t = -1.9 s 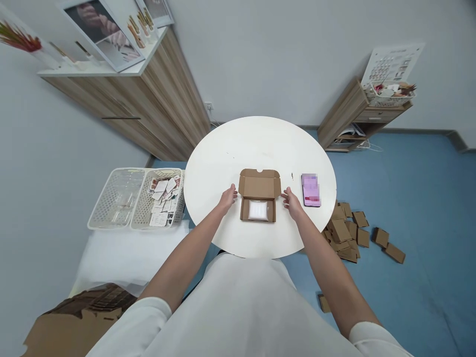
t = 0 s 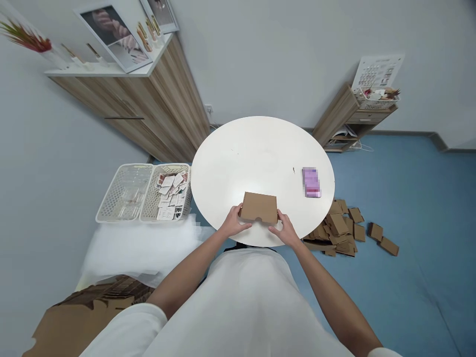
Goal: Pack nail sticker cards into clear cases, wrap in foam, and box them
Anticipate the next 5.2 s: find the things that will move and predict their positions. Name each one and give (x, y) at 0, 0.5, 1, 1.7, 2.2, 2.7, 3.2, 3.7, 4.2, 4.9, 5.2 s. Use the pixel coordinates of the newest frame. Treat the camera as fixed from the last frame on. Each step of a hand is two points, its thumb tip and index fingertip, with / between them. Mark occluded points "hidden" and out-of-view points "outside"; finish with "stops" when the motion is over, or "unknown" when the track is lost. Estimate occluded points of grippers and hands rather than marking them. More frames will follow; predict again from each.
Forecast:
brown cardboard mailer box: (260, 208) (254, 211) (254, 210) (253, 212) (254, 214) (254, 213) (262, 212) (265, 216) (327, 234) (357, 223) (357, 223)
left hand: (250, 225)/(244, 205) (239, 211)/(239, 207) (238, 211)/(238, 199) (233, 204)/(237, 207) (234, 208)/(239, 207) (235, 212)/(235, 205) (243, 220)/(244, 212) (261, 222)/(254, 209) (339, 236)/(327, 214) (347, 236)/(344, 225) (310, 225)/(306, 217)
right hand: (270, 227)/(277, 209) (271, 209)/(270, 219) (270, 210)/(269, 205) (269, 214)/(268, 208) (270, 214)/(268, 209) (268, 215)/(271, 205) (274, 220)/(277, 213) (282, 222)/(286, 214) (358, 242)/(360, 238) (363, 245)/(367, 242) (337, 230)/(337, 222)

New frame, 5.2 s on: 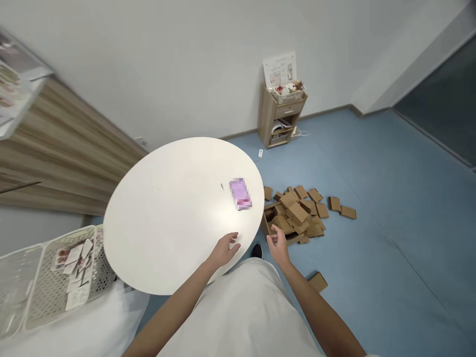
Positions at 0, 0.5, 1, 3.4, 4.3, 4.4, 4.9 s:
white card with pink-purple nail stickers: hidden hidden hidden (56, 271) (97, 327) (112, 314) (169, 254)
left hand: (239, 245)/(239, 235) (160, 286)/(162, 272) (122, 321)/(128, 306) (47, 281)/(55, 273) (81, 337)/(82, 314) (96, 324)/(97, 303) (154, 264)/(163, 258)
right hand: (269, 237)/(272, 227) (190, 271)/(191, 267) (149, 305)/(149, 302) (67, 271)/(73, 263) (97, 332)/(109, 315) (113, 318)/(123, 302) (181, 253)/(180, 252)

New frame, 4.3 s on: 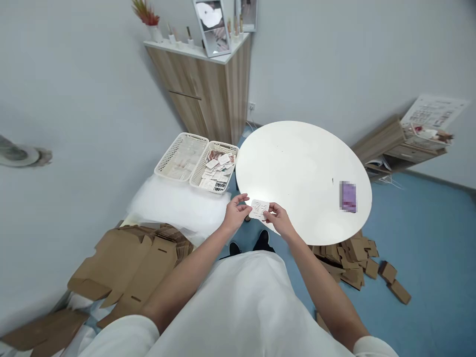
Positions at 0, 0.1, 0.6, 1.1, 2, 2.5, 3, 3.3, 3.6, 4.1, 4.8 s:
white card with pink-purple nail stickers: (259, 209) (269, 209) (312, 200) (321, 199) (310, 199) (288, 199) (265, 198) (262, 200) (260, 201) (259, 199) (254, 184)
left hand: (252, 207)/(248, 196) (261, 207)/(256, 196) (308, 199)/(304, 199) (317, 201)/(311, 197) (304, 210)/(305, 188) (282, 206)/(283, 191) (261, 205)/(261, 191) (258, 208)/(258, 194) (256, 208)/(256, 196) (255, 212)/(253, 199) (251, 197)/(247, 184)
right hand: (265, 212)/(264, 208) (275, 212)/(274, 207) (321, 205)/(318, 204) (336, 201)/(332, 195) (320, 198)/(316, 200) (298, 195)/(294, 194) (269, 205)/(272, 192) (266, 208)/(268, 196) (263, 209)/(266, 196) (260, 210)/(265, 200) (255, 194)/(260, 185)

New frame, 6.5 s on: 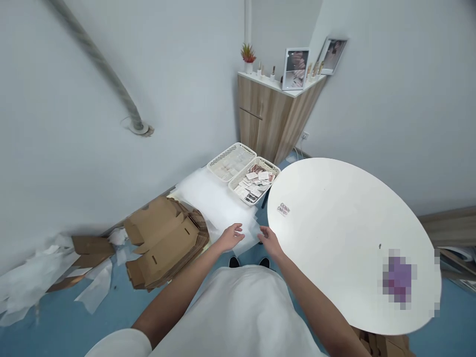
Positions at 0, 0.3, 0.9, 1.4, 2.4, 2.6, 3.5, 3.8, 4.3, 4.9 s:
clear hinged plastic case: hidden hidden hidden hidden (227, 167) (226, 164) (261, 224) (297, 244) (345, 261) (362, 270)
left hand: (245, 236)/(243, 226) (230, 233)/(228, 221) (225, 199)/(224, 194) (231, 175)/(229, 174) (224, 165)/(224, 168) (222, 163)/(222, 166) (260, 220)/(258, 216) (296, 241)/(295, 231) (338, 258)/(340, 255) (359, 263)/(358, 260)
right hand: (259, 235)/(259, 227) (241, 226)/(241, 222) (236, 191)/(236, 191) (233, 173)/(233, 171) (228, 169)/(232, 165) (229, 164)/(232, 163) (263, 237)/(273, 226) (289, 250)/(300, 244) (359, 270)/(349, 265) (367, 294)/(369, 273)

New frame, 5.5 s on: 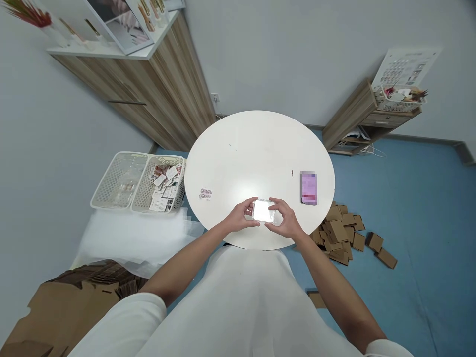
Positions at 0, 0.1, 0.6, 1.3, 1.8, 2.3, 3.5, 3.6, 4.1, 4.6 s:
clear hinged plastic case: (263, 210) (263, 211) (258, 215) (254, 215) (257, 213) (258, 203) (258, 198) stops
left hand: (260, 226)/(260, 199) (259, 226)/(260, 200) (253, 223)/(255, 204) (249, 224)/(250, 211) (249, 225)/(250, 216) (252, 220)/(251, 205) (213, 207)/(217, 202) (201, 202)/(205, 197) (204, 201)/(206, 188) (204, 204)/(206, 190)
right hand: (268, 225)/(269, 210) (267, 226)/(269, 211) (264, 216)/(265, 208) (262, 226)/(264, 215) (264, 226)/(267, 214) (264, 216)/(263, 207) (254, 213)/(260, 200) (236, 215)/(237, 201) (214, 203)/(216, 189) (214, 204)/(216, 191)

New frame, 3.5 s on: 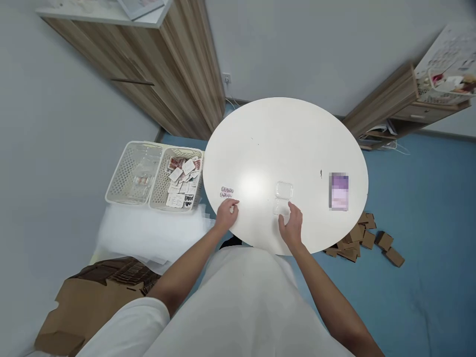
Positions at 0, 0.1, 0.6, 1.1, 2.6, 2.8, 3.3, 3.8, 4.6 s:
white card with pink-purple nail stickers: (227, 192) (227, 192) (228, 193) (228, 195) (281, 207) (281, 207) (281, 209) (278, 222) (270, 235)
clear hinged plastic case: (283, 199) (283, 199) (283, 199) (283, 199) (283, 199) (283, 199) (281, 202) (279, 216) (270, 233)
left hand: (235, 207)/(240, 202) (222, 201)/(226, 195) (224, 199)/(225, 185) (224, 202)/(226, 187) (273, 215)/(277, 199) (274, 215)/(275, 196) (274, 211)/(274, 204) (273, 220)/(276, 215) (262, 228)/(267, 225)
right hand: (281, 217)/(288, 202) (261, 218)/(263, 203) (234, 201)/(237, 186) (235, 203)/(237, 188) (286, 216)/(286, 202) (286, 216)/(287, 200) (286, 217)/(286, 201) (292, 215)/(285, 212) (284, 232)/(280, 225)

